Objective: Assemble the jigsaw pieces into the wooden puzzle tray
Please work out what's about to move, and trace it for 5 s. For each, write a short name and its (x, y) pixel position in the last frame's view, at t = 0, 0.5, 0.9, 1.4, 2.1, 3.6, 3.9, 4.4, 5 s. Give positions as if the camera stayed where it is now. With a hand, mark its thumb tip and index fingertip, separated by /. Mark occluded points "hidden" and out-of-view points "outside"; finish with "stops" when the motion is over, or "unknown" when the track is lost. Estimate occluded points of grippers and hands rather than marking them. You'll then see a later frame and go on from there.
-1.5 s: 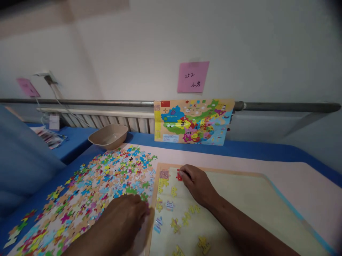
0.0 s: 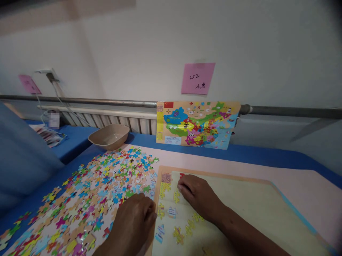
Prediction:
left hand: (146, 212)/(151, 217) (150, 216)/(152, 225) (165, 229)/(169, 231) (176, 244)/(166, 224) (157, 231)/(162, 232) outside outside (149, 254)/outside (147, 227)/(145, 239)
right hand: (180, 185)/(182, 192) (178, 188)/(179, 195) (177, 189)/(178, 195) (175, 191)/(177, 197) (183, 178)/(182, 183) stops

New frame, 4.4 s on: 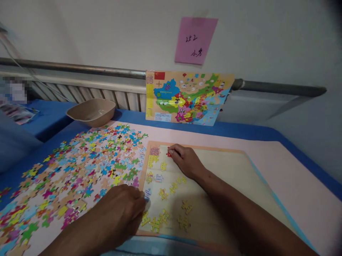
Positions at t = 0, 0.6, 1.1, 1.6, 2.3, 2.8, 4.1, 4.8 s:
left hand: (138, 209)/(136, 219) (136, 190)/(135, 199) (134, 200)/(139, 202) (140, 197)/(142, 203) (152, 196)/(151, 202) (145, 191)/(144, 198) (157, 205)/(153, 184) (157, 207)/(153, 184)

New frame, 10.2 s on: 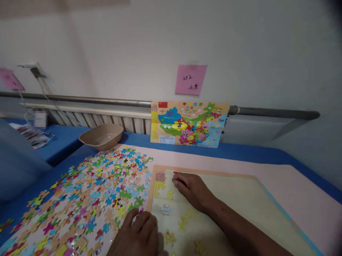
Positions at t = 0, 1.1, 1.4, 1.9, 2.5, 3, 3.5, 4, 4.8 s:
yellow jigsaw piece: (191, 212) (191, 212) (191, 212) (191, 212) (191, 212) (189, 206) stops
left hand: (169, 243)/(158, 230) (168, 236)/(158, 228) (166, 234)/(158, 231) (152, 229)/(156, 233) (149, 232)/(155, 235) (150, 226)/(156, 226) (133, 211)/(132, 223) (143, 234)/(142, 248) (160, 253)/outside
right hand: (175, 180)/(175, 186) (174, 198)/(171, 192) (175, 199)/(171, 192) (177, 184)/(173, 185) (197, 214)/(194, 208) (195, 206)/(191, 207) outside (184, 249)/outside (194, 199)/(194, 203)

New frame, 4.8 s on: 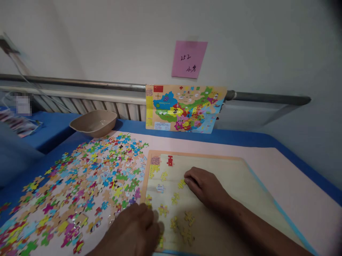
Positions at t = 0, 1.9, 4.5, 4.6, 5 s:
right hand: (186, 178)/(187, 182) (187, 181)/(181, 182) (167, 178)/(165, 176) stops

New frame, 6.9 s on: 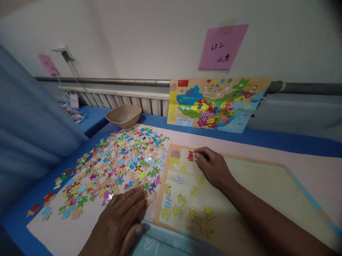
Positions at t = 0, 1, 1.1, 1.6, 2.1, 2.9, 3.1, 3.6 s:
left hand: (143, 226)/(150, 202) (160, 214)/(161, 223) (160, 211)/(160, 222) (161, 211)/(162, 223) (160, 219)/(158, 221) (160, 219)/(163, 219) (159, 217)/(162, 218) unknown

